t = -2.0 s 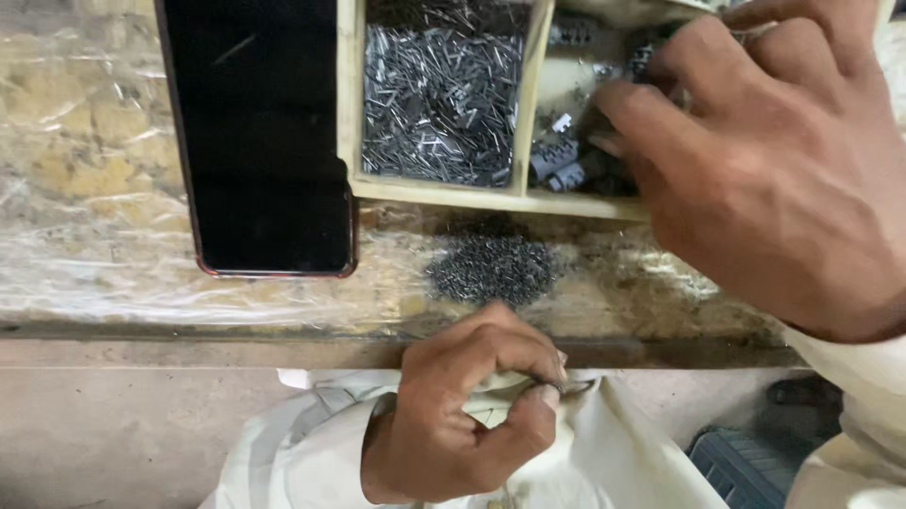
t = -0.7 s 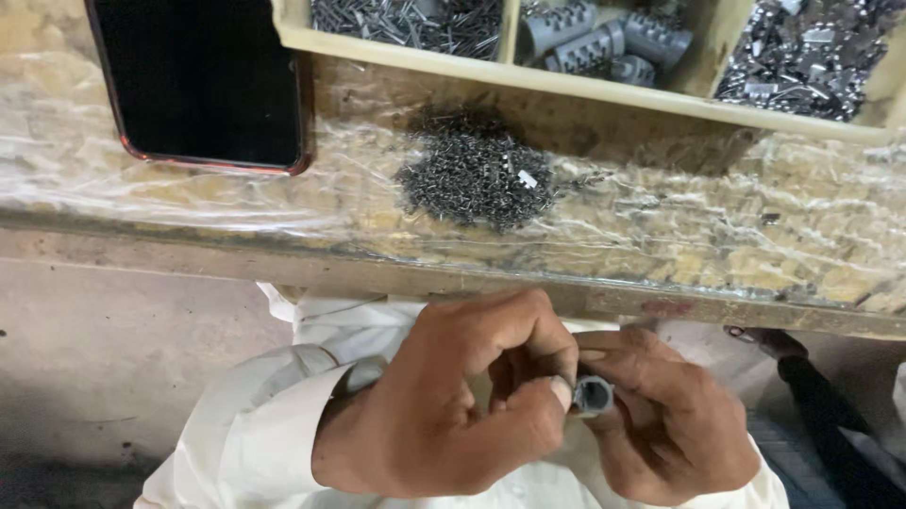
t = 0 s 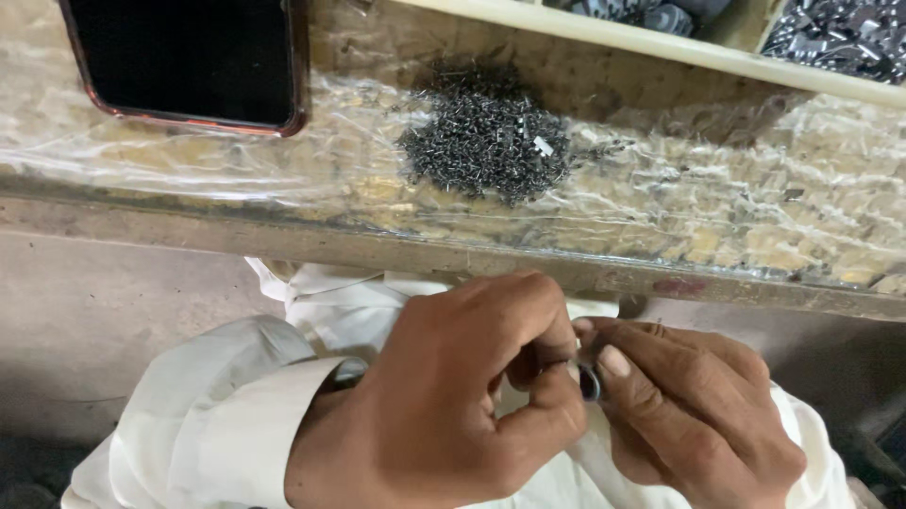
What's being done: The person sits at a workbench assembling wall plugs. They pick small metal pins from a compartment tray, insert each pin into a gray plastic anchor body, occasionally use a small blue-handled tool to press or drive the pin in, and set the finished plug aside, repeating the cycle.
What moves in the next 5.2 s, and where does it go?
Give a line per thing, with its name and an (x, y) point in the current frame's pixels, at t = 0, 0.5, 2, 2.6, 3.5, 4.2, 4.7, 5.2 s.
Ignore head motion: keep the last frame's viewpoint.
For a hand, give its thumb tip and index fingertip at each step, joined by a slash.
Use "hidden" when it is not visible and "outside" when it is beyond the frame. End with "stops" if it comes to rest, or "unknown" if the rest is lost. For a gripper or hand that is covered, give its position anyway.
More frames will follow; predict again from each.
gray slotted cylinder body: (589, 382) (613, 376) (560, 303) hidden hidden hidden hidden hidden
blue-capped plug: hidden hidden hidden hidden (705, 213) (616, 337) (530, 375) (499, 387)
left hand: (561, 397)/(536, 383) (559, 408)/(564, 389) (557, 336)/(563, 329) (566, 333)/(579, 320) (565, 316)/(575, 299) (554, 343)/(547, 331) (542, 386)/(550, 273) (534, 381)/(541, 354)
right hand: (584, 368)/(614, 336) (611, 392)/(640, 358) unknown

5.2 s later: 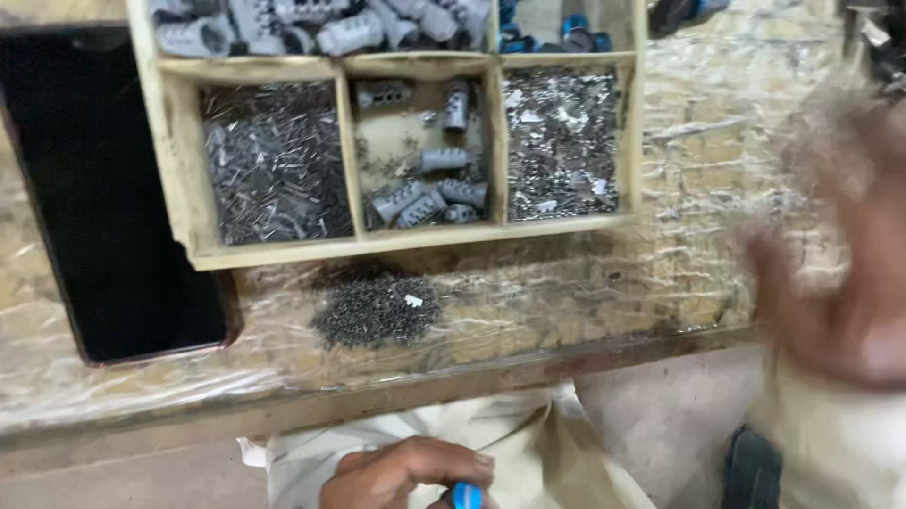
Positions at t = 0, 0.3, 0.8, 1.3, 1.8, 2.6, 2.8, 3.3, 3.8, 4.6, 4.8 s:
gray slotted cylinder body: hidden (440, 491) (449, 477) (479, 398) (547, 332) (669, 214) stops
blue-capped plug: (466, 496) (459, 498) (471, 483) (496, 399) (466, 408) (689, 205) (689, 205) (689, 205) (689, 205) (689, 205) hidden
black key-like tool with metal clip: hidden (691, 136) (775, 201) (654, 333) (488, 412) (713, 192) (713, 192) (713, 192) (713, 192) hidden hidden
small metal plate stack: hidden hidden hidden hidden hidden hidden hidden (486, 440) (496, 434) (511, 424) (514, 422)
left hand: (488, 482)/(489, 453) (460, 503)/(461, 465) (488, 503)/(487, 464) (482, 433)/(471, 396) (448, 424)/(419, 393) (533, 454)/(493, 374) (524, 480)/(519, 432) (499, 447)/(470, 434) (488, 444)/(483, 434) (481, 432)/(481, 419) (502, 430)/(500, 412)
right hand: (701, 247)/(721, 191) (703, 243)/(723, 197) (762, 227)/(779, 216) (668, 352)/(674, 308) (480, 425)/(495, 369) (649, 304)/(648, 290) (605, 379)/(593, 376) (589, 323)/(574, 300) (621, 328)/(632, 324) (550, 334)/(560, 332) (524, 420)/(537, 410)

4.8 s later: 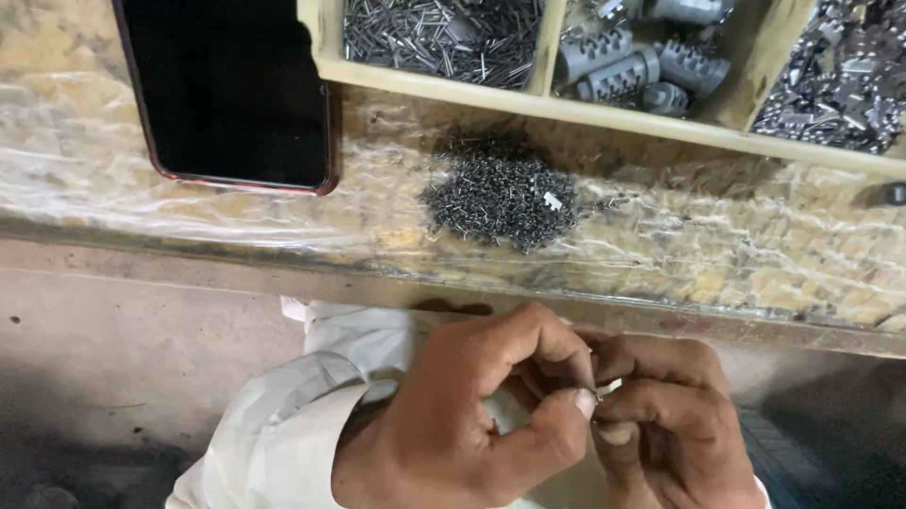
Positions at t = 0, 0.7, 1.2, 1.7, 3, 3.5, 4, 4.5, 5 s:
gray slotted cylinder body: (689, 9) (689, 9) (689, 9) (689, 9) (689, 9) (689, 9) (689, 9) (665, 224) (646, 387)
small metal plate stack: (595, 397) (605, 408) (573, 369) (542, 333) (607, 391) (604, 397) (590, 394) (555, 334) (601, 420)
left hand: (585, 408)/(580, 381) (605, 411)/(594, 396) (517, 368)/(514, 347) (530, 349)/(529, 323) (590, 401)/(589, 388) (569, 404)/(571, 385) (568, 393)/(576, 380) (537, 337)/(544, 319) (564, 416)/(569, 407)
right hand: (604, 396)/(621, 389) (604, 377)/(613, 371) (604, 140)/(572, 80) (569, 35)/(531, 11) (602, 384)/(626, 387) (594, 390)/(632, 392) (598, 398)/(621, 389) (724, 103)/(692, 47) (623, 391)/(667, 350)

